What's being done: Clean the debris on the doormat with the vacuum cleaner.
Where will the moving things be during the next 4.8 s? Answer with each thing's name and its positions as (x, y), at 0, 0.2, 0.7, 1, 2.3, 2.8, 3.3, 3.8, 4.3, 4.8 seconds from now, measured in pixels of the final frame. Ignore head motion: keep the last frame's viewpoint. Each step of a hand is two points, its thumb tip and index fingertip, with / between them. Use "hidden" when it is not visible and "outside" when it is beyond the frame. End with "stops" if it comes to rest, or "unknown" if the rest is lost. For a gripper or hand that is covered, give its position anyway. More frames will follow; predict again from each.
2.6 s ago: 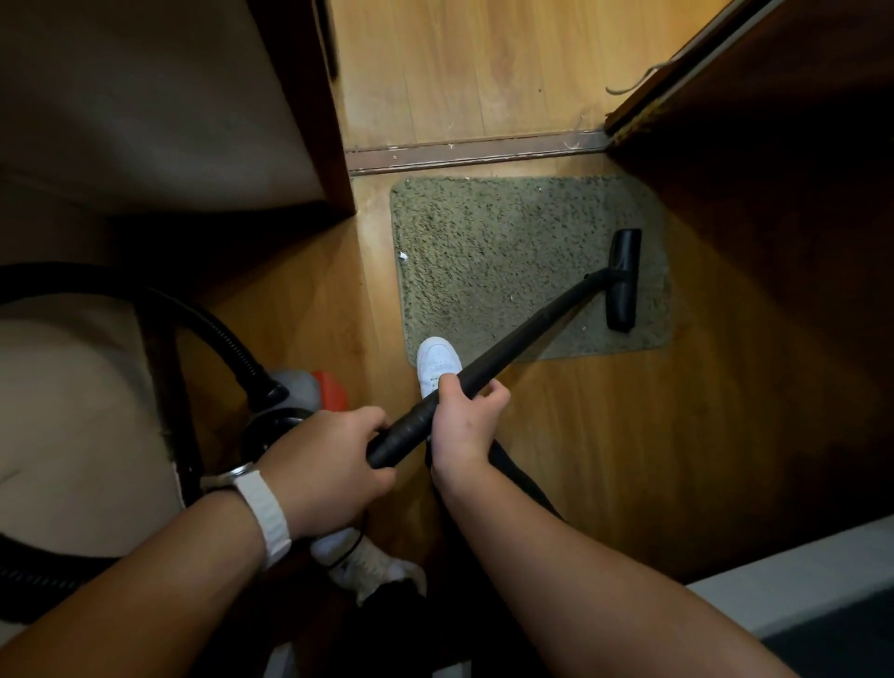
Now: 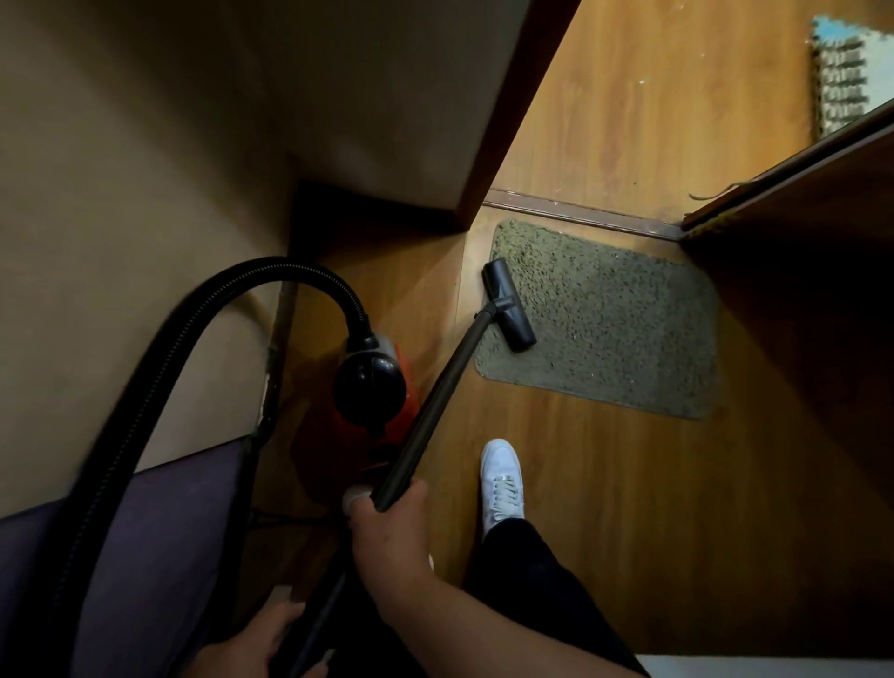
black vacuum wand with hose and nozzle: hidden hidden (417, 424) (411, 424) (431, 414) (412, 433) (424, 433) (392, 447) (401, 437) (406, 436)

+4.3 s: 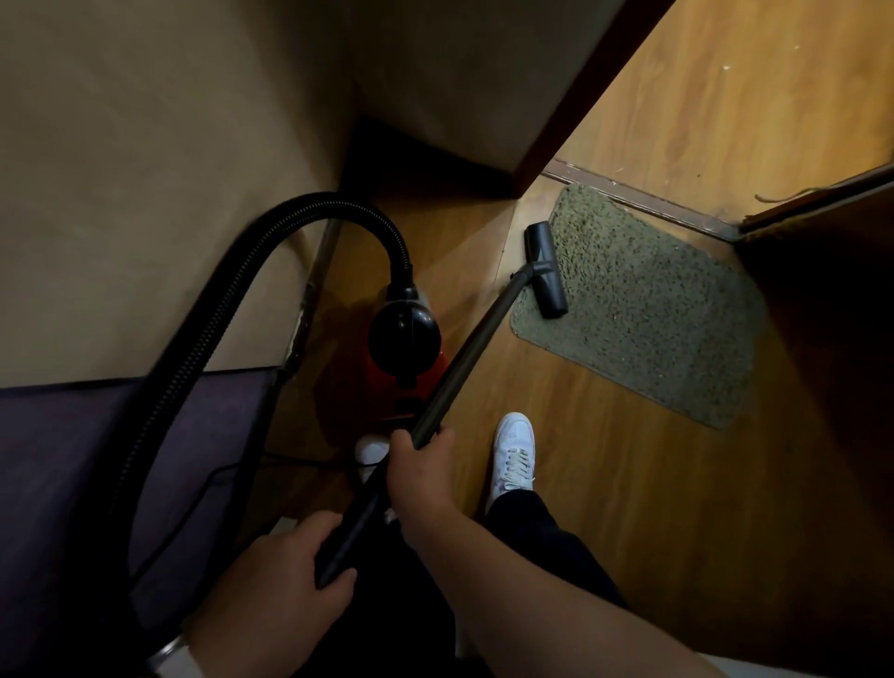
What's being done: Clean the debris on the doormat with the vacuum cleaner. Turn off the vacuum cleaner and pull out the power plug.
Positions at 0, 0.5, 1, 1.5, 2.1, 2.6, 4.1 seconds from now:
black vacuum wand with hose and nozzle: (455, 377) (462, 376) (473, 377) (490, 371) (486, 359) (563, 372) (534, 367)
left hand: (362, 578)/(359, 546) (377, 584)/(381, 525) (392, 584)/(390, 542) (415, 572)/(408, 501) (411, 590)/(404, 528) (493, 552)/(492, 517) (461, 482)/(452, 469)
right hand: (398, 430)/(411, 427) (404, 429)/(422, 434) (417, 429)/(431, 426) (433, 425)/(450, 416) (426, 422)/(445, 412) (499, 419)/(509, 417) (481, 406)/(501, 409)

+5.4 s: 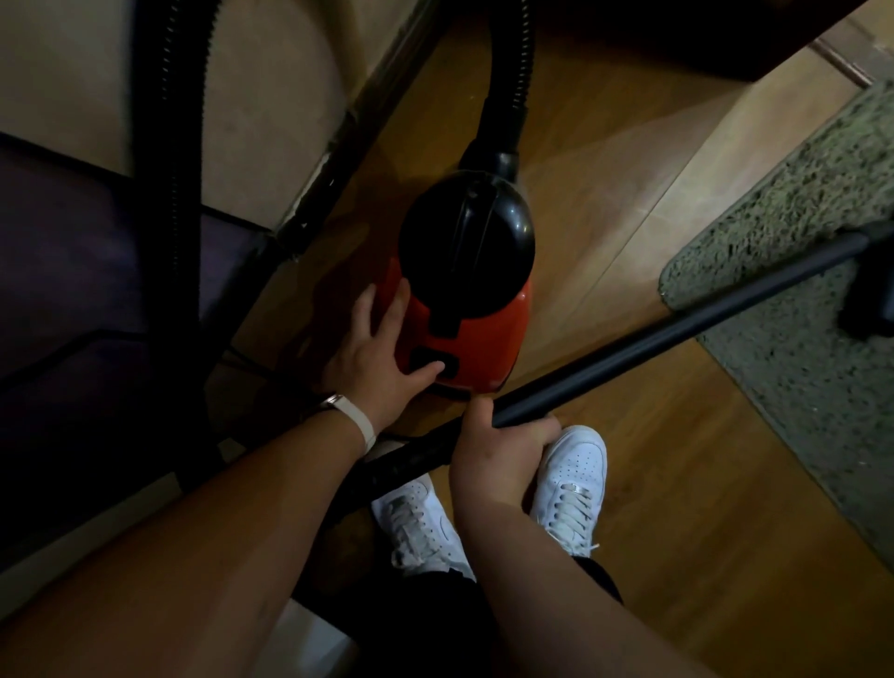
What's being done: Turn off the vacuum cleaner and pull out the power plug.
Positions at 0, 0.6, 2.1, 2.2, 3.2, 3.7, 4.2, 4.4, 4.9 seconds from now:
black vacuum wand with hose and nozzle: (615, 358) (605, 358) (520, 431) (525, 439) (548, 471) (590, 433) (646, 347) (662, 343) (690, 329)
black power plug with cord: hidden hidden hidden hidden hidden hidden (423, 190) (459, 216) (450, 205)
left hand: (442, 363)/(400, 274) (440, 364)/(400, 285) outside unknown
right hand: (487, 394)/(527, 405) (474, 403)/(516, 407) (428, 436)/(471, 451) (416, 457)/(449, 464) (420, 475)/(442, 509) (446, 455)/(492, 473) (472, 430)/(521, 429) (516, 414)/(550, 414) (561, 396)/(593, 400)

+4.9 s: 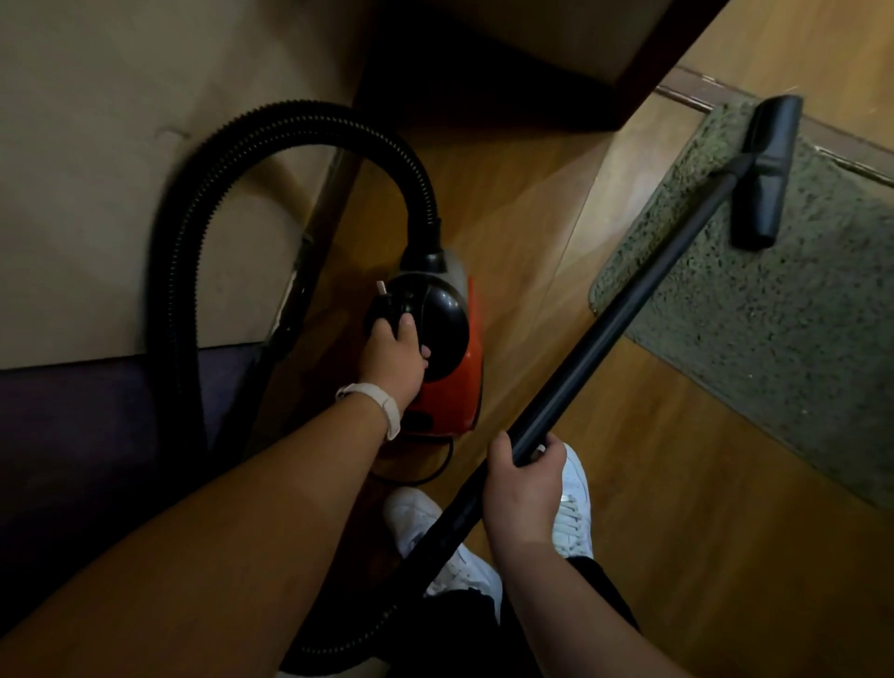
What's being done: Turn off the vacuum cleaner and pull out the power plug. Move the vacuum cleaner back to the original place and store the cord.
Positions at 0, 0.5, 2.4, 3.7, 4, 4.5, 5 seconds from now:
red and black vacuum cleaner body: (433, 350) (433, 350) (421, 335) hidden hidden hidden hidden
black vacuum wand with hose and nozzle: (584, 359) (582, 348) (473, 365) hidden hidden hidden hidden
black power plug with cord: (390, 308) (416, 316) (410, 356) hidden hidden hidden hidden
left hand: (403, 312)/(407, 323) (419, 338)/(414, 328) (409, 352)/(416, 345) unknown
right hand: (501, 432)/(532, 427) (478, 419)/(495, 389) (437, 414)/(442, 370) unknown

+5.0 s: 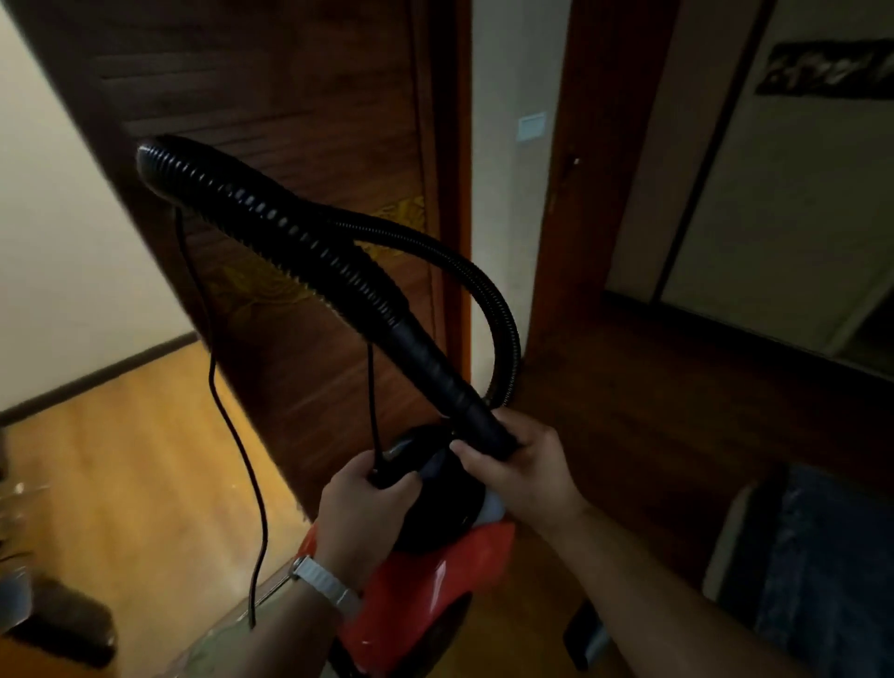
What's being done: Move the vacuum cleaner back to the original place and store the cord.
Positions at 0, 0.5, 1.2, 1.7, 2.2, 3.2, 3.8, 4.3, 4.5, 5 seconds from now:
red and black vacuum cleaner body: (419, 545) (533, 391) (646, 280) (752, 236) (816, 221) outside outside outside outside outside
black vacuum wand with hose and nozzle: (482, 426) (597, 320) (727, 246) (842, 210) outside outside outside outside outside hidden
black power plug with cord: (384, 474) (524, 347) (649, 249) (753, 211) (822, 203) outside outside outside outside outside
left hand: (414, 477)/(408, 479) (544, 352)/(538, 354) (665, 257)/(654, 261) (768, 218)/(765, 219) (833, 204)/(817, 212) outside outside outside outside outside
right hand: (456, 441)/(476, 449) (572, 324)/(587, 330) (704, 248)/(716, 258) (818, 211)/(825, 219) (881, 190)/(892, 205) outside outside outside outside unknown

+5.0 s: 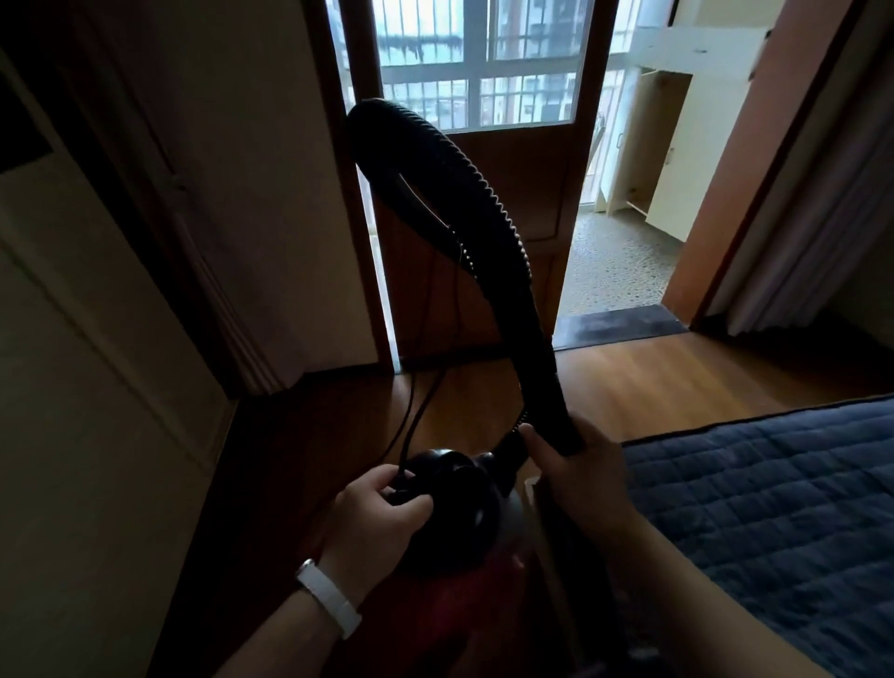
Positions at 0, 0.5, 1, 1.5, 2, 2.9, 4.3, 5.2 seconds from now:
red and black vacuum cleaner body: (444, 552) (442, 321) (504, 241) (573, 205) (655, 194) (828, 196) (889, 290) (879, 363)
black vacuum wand with hose and nozzle: (549, 417) (522, 256) (576, 195) (646, 165) (729, 143) outside outside outside
black power plug with cord: (402, 488) (433, 297) (501, 218) (578, 184) (668, 181) (842, 182) outside (879, 358)
left hand: (430, 500)/(426, 481) (446, 306)/(444, 301) (510, 227)/(509, 224) (585, 189)/(583, 189) (673, 186)/(672, 185) (847, 188)/(842, 186) outside (887, 361)/(880, 359)
right hand: (520, 431)/(535, 439) (504, 265)/(510, 265) (563, 198)/(567, 200) (635, 160)/(639, 178) (720, 142)/(720, 151) outside outside outside

